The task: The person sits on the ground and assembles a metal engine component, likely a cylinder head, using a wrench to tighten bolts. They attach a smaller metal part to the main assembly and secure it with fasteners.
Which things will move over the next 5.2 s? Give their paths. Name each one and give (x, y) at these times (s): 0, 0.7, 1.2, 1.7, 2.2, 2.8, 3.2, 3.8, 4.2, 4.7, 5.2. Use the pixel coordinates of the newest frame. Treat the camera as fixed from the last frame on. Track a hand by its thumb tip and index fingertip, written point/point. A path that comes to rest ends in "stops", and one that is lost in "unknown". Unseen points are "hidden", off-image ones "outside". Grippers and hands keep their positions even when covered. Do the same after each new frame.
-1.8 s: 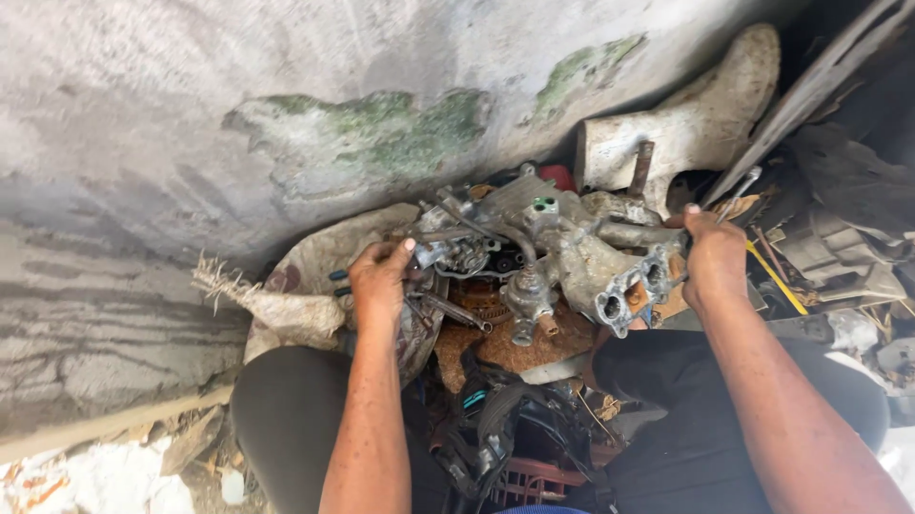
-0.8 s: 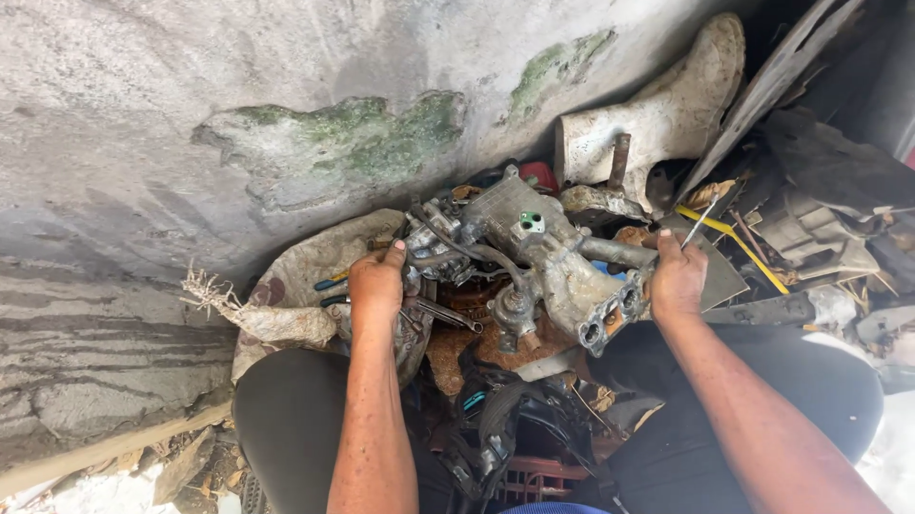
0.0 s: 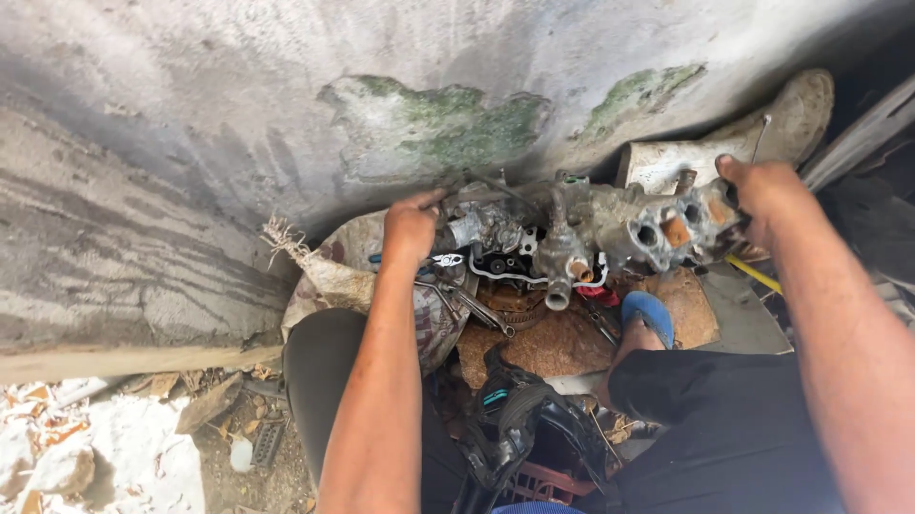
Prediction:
grey metal intake manifold assembly: (583, 226) (575, 191) (580, 197) (581, 201) (579, 238) (582, 246) (580, 247) (585, 242) (590, 241) (585, 255) (575, 258)
silver ring wrench: (756, 151) (775, 116) (789, 106) (786, 112) (781, 192) (777, 213) (773, 211) (778, 206) (782, 182) (708, 229) (711, 226)
left hand: (437, 212)/(446, 194) (439, 205)/(443, 185) (452, 200)/(447, 182) (454, 201)/(446, 182) (459, 231)/(451, 211) (461, 240)/(451, 216) (463, 241)/(453, 217) (465, 239)/(458, 208) (520, 240)/(511, 186) (564, 276)/(527, 254) (583, 279)/(549, 274)
right hand: (717, 160)/(738, 185) (726, 123)/(728, 123) (736, 118)/(736, 125) (734, 129)/(750, 145) (740, 202)/(724, 207) (740, 219)/(716, 221) (744, 217)/(720, 221) (742, 212)/(716, 217) (733, 196)/(722, 207) (699, 251)/(695, 258) (708, 257)/(693, 249)

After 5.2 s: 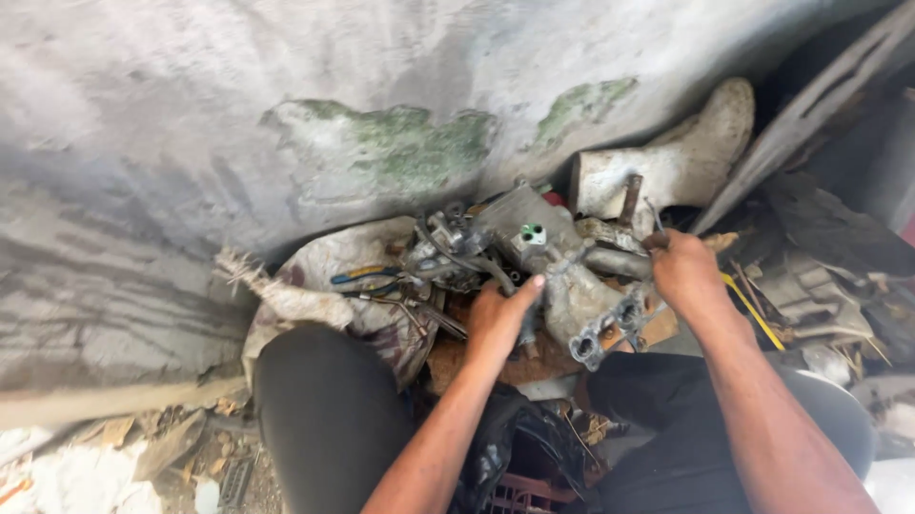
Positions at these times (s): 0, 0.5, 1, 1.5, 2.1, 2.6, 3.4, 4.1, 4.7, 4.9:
grey metal intake manifold assembly: (535, 263) (535, 260) (537, 270) (541, 279) (526, 243) (524, 240) (525, 242) (524, 243) (514, 243) (528, 234)
silver ring wrench: (658, 224) (679, 236) (660, 252) (629, 225) (579, 182) (537, 201) (555, 200) (538, 221) (521, 217) (484, 251)
left hand: (541, 282)/(511, 280) (526, 289)/(522, 251) (540, 313)/(542, 309) (481, 316)/(471, 317) (456, 256)/(428, 265) (436, 247)/(431, 260) (429, 256)/(432, 261) (428, 259)/(428, 261) stops
right hand: (657, 253)/(644, 247) (670, 261)/(652, 254) (642, 279)/(642, 279) (639, 273)/(646, 275) (579, 197)/(565, 186) (535, 236)/(524, 229) (536, 235)/(532, 223) (544, 250)/(535, 231) (523, 247)/(519, 226) (477, 270)/(480, 261)

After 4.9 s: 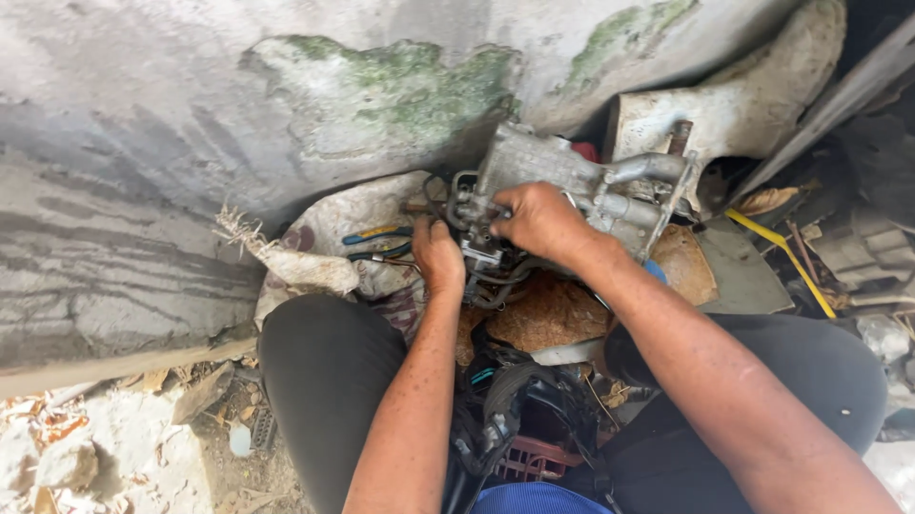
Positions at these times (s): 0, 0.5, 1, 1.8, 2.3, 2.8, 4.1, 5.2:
silver ring wrench: (497, 210) (491, 205) (474, 291) (598, 220) (564, 266) (580, 239) (600, 236) (596, 233)
left hand: (437, 221)/(441, 215) (433, 222)/(442, 218) (440, 221)/(433, 216) (440, 218)/(435, 215) (442, 219)/(440, 214) (438, 219)/(445, 214) (465, 249)/(459, 252) (461, 298)/(441, 299)
right hand: (489, 230)/(493, 221) (498, 227)/(493, 223) (495, 296)/(491, 271) (597, 240)/(581, 220) (567, 297)/(563, 283) (580, 265)/(586, 260) (599, 257)/(603, 252) (593, 258)/(601, 249)

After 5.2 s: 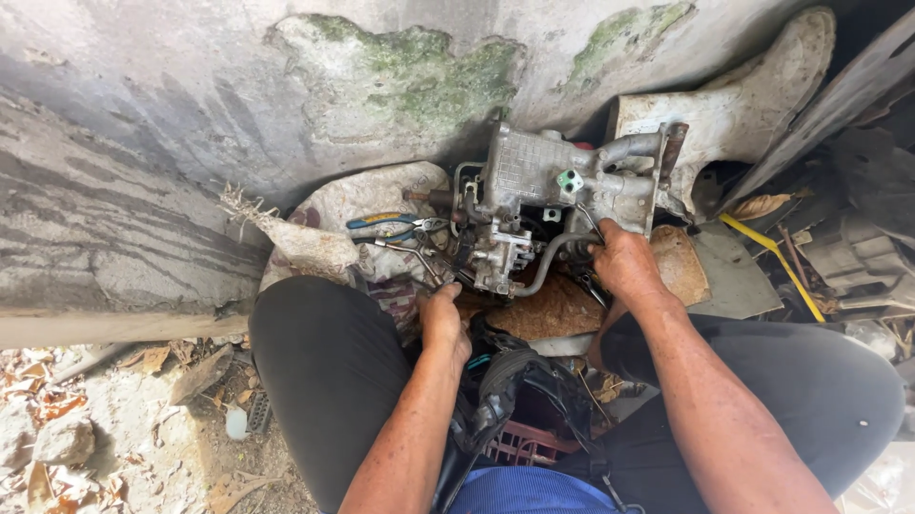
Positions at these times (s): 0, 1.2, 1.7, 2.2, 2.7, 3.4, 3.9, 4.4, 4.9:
grey metal intake manifold assembly: (558, 188) (557, 190) (559, 195) (565, 152) (522, 124) (532, 107) (587, 108) (633, 108) (610, 132)
silver ring wrench: (592, 224) hidden (699, 183) (681, 158) (676, 115) (668, 35) (681, 11) outside (649, 53)
left hand: (459, 284)/(439, 286) (457, 225)/(483, 228) (462, 233)/(479, 232) (438, 150)/(444, 160) (393, 83)/(402, 97) (401, 77)/(427, 97) (490, 94)/(506, 100) (601, 139)/(560, 91) (561, 139)/(547, 90)
right hand: (588, 248)/(596, 241) (682, 197)/(671, 176) (659, 181)/(665, 175) (646, 149)/(635, 152) (607, 179)/(603, 180) (648, 48)/(647, 12) (671, 35)/outside (699, 31)/outside (624, 107)/(608, 83)

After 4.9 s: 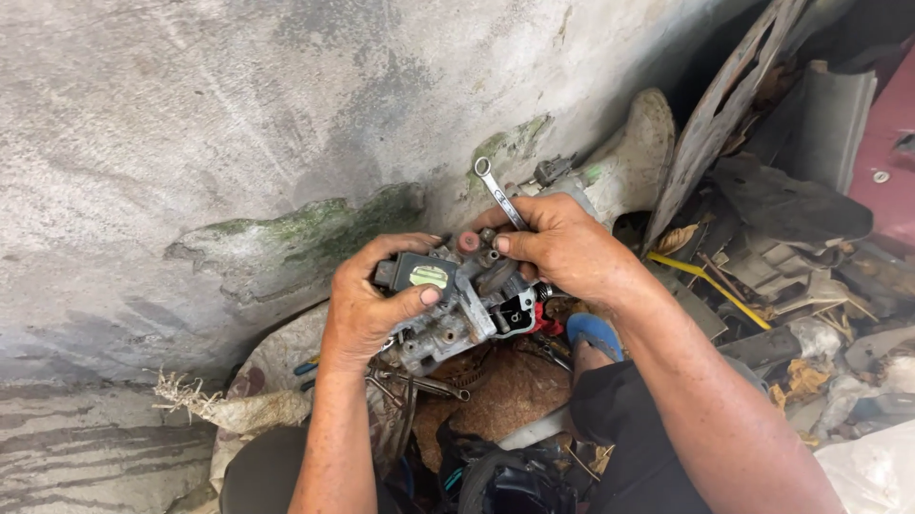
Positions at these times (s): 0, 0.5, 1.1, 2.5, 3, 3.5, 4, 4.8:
grey metal intake manifold assembly: (489, 268) (481, 265) (471, 259) (457, 245) (480, 251) (479, 254) (481, 259) (455, 266)
silver ring wrench: (502, 197) (503, 190) (500, 204) (491, 186) (509, 185) (521, 180) (507, 186) (447, 187)
left hand: (443, 293)/(424, 249) (422, 274)/(404, 237) (399, 275)/(382, 240) (402, 250)/(376, 226) (440, 259)/(405, 226) (443, 265)/(411, 234) (441, 265)/(413, 233) (373, 209)/(338, 188)
right hand: (496, 243)/(479, 223) (493, 237)/(477, 217) (488, 243)/(483, 224) (486, 225)/(484, 197) (504, 221)/(504, 188) (506, 220)/(505, 190) (506, 220)/(502, 198) (459, 213)/(456, 207)

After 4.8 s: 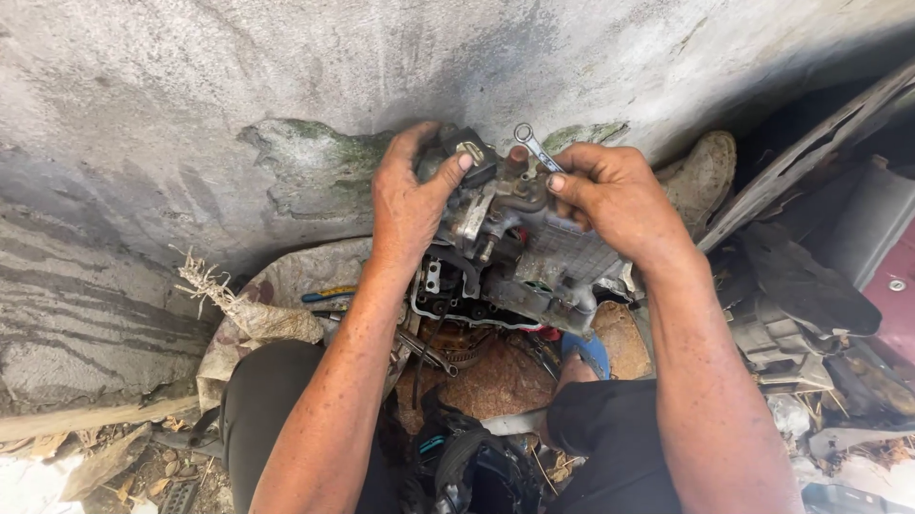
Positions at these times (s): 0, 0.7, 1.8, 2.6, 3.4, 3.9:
grey metal intake manifold assembly: (526, 236) (516, 241) (531, 275) (520, 318) (519, 323) (532, 327)
silver ring wrench: (543, 156) (643, 205) (603, 301) (585, 406) (578, 415) (611, 395)
left hand: (470, 153)/(436, 122) (421, 160)/(407, 128) (472, 265)/(447, 215) (507, 340)/(460, 312) (481, 351)/(447, 328) (414, 261)/(421, 234)
right hand: (547, 185)/(544, 179) (606, 203)/(597, 189) (603, 282)/(597, 288) (592, 356)/(585, 344) (586, 366)/(578, 352) (607, 349)/(603, 325)

